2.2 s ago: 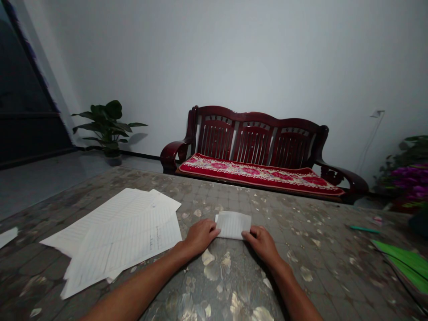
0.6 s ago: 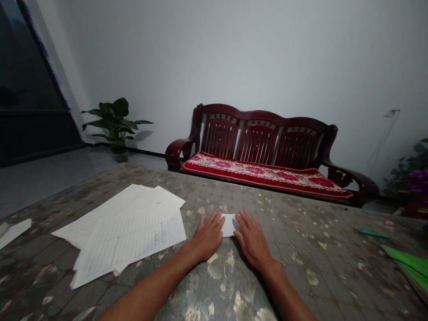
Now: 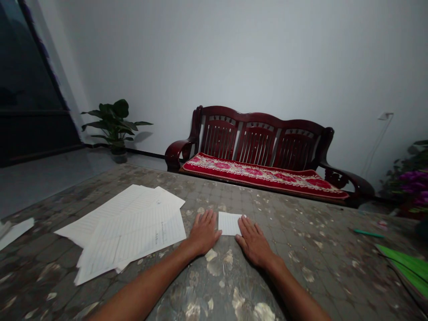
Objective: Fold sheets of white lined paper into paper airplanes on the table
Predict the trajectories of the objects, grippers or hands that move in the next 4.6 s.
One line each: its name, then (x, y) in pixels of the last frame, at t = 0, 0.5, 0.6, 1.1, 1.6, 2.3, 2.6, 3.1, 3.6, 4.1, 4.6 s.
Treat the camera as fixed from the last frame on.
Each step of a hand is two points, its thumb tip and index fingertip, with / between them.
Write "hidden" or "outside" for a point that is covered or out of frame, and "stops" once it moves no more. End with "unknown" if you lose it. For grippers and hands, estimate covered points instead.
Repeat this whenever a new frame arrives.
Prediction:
left hand: (219, 231)/(216, 215) (222, 223)/(220, 218) (223, 223)/(223, 220) (226, 235)/(224, 237) (224, 236)/(222, 238) (224, 235)/(225, 238) (222, 232)/(223, 237) (222, 231)/(221, 234) (222, 229)/(220, 231) stops
right hand: (236, 236)/(239, 221) (238, 236)/(241, 218) (239, 237)/(242, 217) (242, 242)/(233, 236) (241, 239)/(232, 235) (242, 232)/(243, 242) (242, 231)/(244, 239) (242, 228)/(244, 233) stops

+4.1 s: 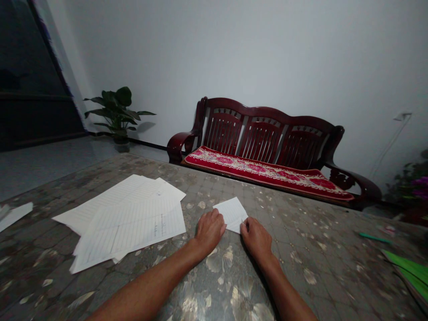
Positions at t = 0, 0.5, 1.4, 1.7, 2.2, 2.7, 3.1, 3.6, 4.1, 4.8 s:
folded white lined paper sheet: (231, 214) (232, 214) (233, 215) (224, 217) (225, 216) (217, 219) (222, 220) (222, 219) (222, 219) (226, 215)
left hand: (222, 223)/(221, 224) (222, 224)/(221, 223) (227, 243)/(233, 233) (240, 251)/(236, 235) (232, 252)/(234, 237) (238, 251)/(236, 235) (219, 253)/(228, 235) (210, 237)/(222, 235) unknown
right hand: (244, 225)/(245, 228) (245, 225)/(246, 228) (248, 222)/(253, 219) (250, 224)/(243, 221) (235, 234)/(231, 222) (244, 228)/(238, 217) (242, 233)/(231, 227) stops

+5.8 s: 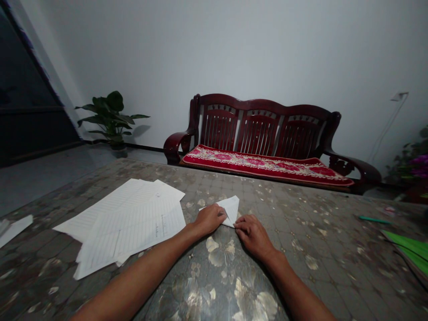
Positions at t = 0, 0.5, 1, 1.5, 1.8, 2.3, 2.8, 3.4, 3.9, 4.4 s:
left hand: (223, 216)/(223, 220) (223, 217)/(224, 218) (224, 217)/(223, 217) (221, 214)/(218, 213) (219, 211)/(218, 213) (220, 210)/(219, 212) (220, 212)/(216, 208) (219, 217)/(221, 217) (227, 232)/(230, 216) (216, 209)/(215, 197)
right hand: (238, 229)/(231, 229) (235, 227)/(233, 229) (236, 226)/(234, 229) (235, 226)/(231, 223) (232, 229)/(231, 226) (232, 228)/(227, 223) (231, 229)/(226, 224) (232, 230)/(226, 224) (228, 234)/(225, 222) (227, 235)/(226, 223)

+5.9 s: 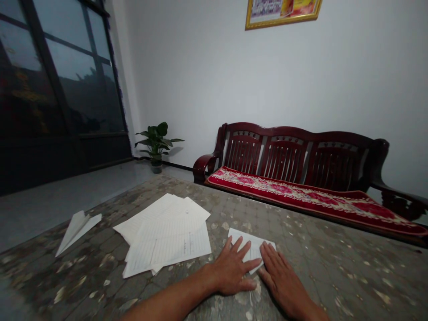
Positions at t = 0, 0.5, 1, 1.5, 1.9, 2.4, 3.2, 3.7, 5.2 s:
left hand: (258, 291)/(261, 261) (252, 303)/(261, 275) (244, 310)/(256, 277) (240, 300)/(248, 265) (243, 311)/(252, 270) (243, 320)/(257, 281) unknown
right hand: (259, 269)/(260, 248) (257, 269)/(255, 247) (257, 267)/(257, 246) (257, 268)/(258, 246) (256, 269)/(256, 247) (257, 267)/(253, 254) (260, 256)/(254, 252) (252, 251)/(251, 254) (253, 251)/(253, 254)

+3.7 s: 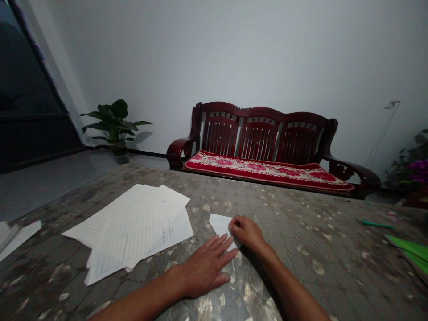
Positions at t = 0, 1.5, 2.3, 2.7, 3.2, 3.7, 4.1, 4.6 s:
left hand: (226, 281)/(238, 253) (228, 286)/(239, 255) (224, 269)/(234, 251) (223, 246)/(229, 237) (222, 247)/(228, 227) (223, 249)/(226, 237) (228, 243)/(226, 236) (228, 239)/(223, 234)
right hand: (233, 226)/(231, 228) (233, 226)/(233, 228) (232, 225)/(233, 227) (231, 225)/(232, 228) (237, 230)/(230, 228) (247, 243)/(238, 242) (246, 254)/(236, 250) (243, 252)/(236, 250)

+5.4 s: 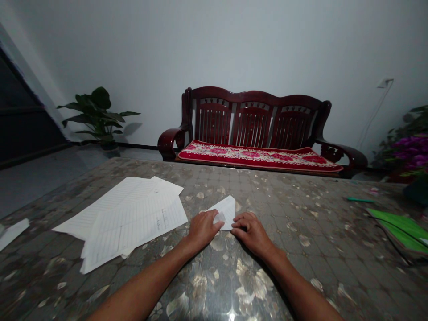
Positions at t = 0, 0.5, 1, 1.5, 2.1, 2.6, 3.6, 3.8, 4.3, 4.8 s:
left hand: (221, 223)/(217, 217) (221, 224)/(218, 217) (220, 224)/(218, 218) (218, 214)/(216, 219) (215, 216)/(213, 220) (213, 217)/(211, 221) (214, 215)/(212, 219) (214, 216)/(212, 218) (205, 214)/(208, 204) (224, 252)/(224, 226)
right hand: (232, 230)/(231, 230) (233, 229)/(234, 229) (233, 229)/(233, 227) (233, 229)/(230, 225) (234, 228)/(228, 223) (234, 227)/(226, 218) (232, 227)/(223, 215) stops

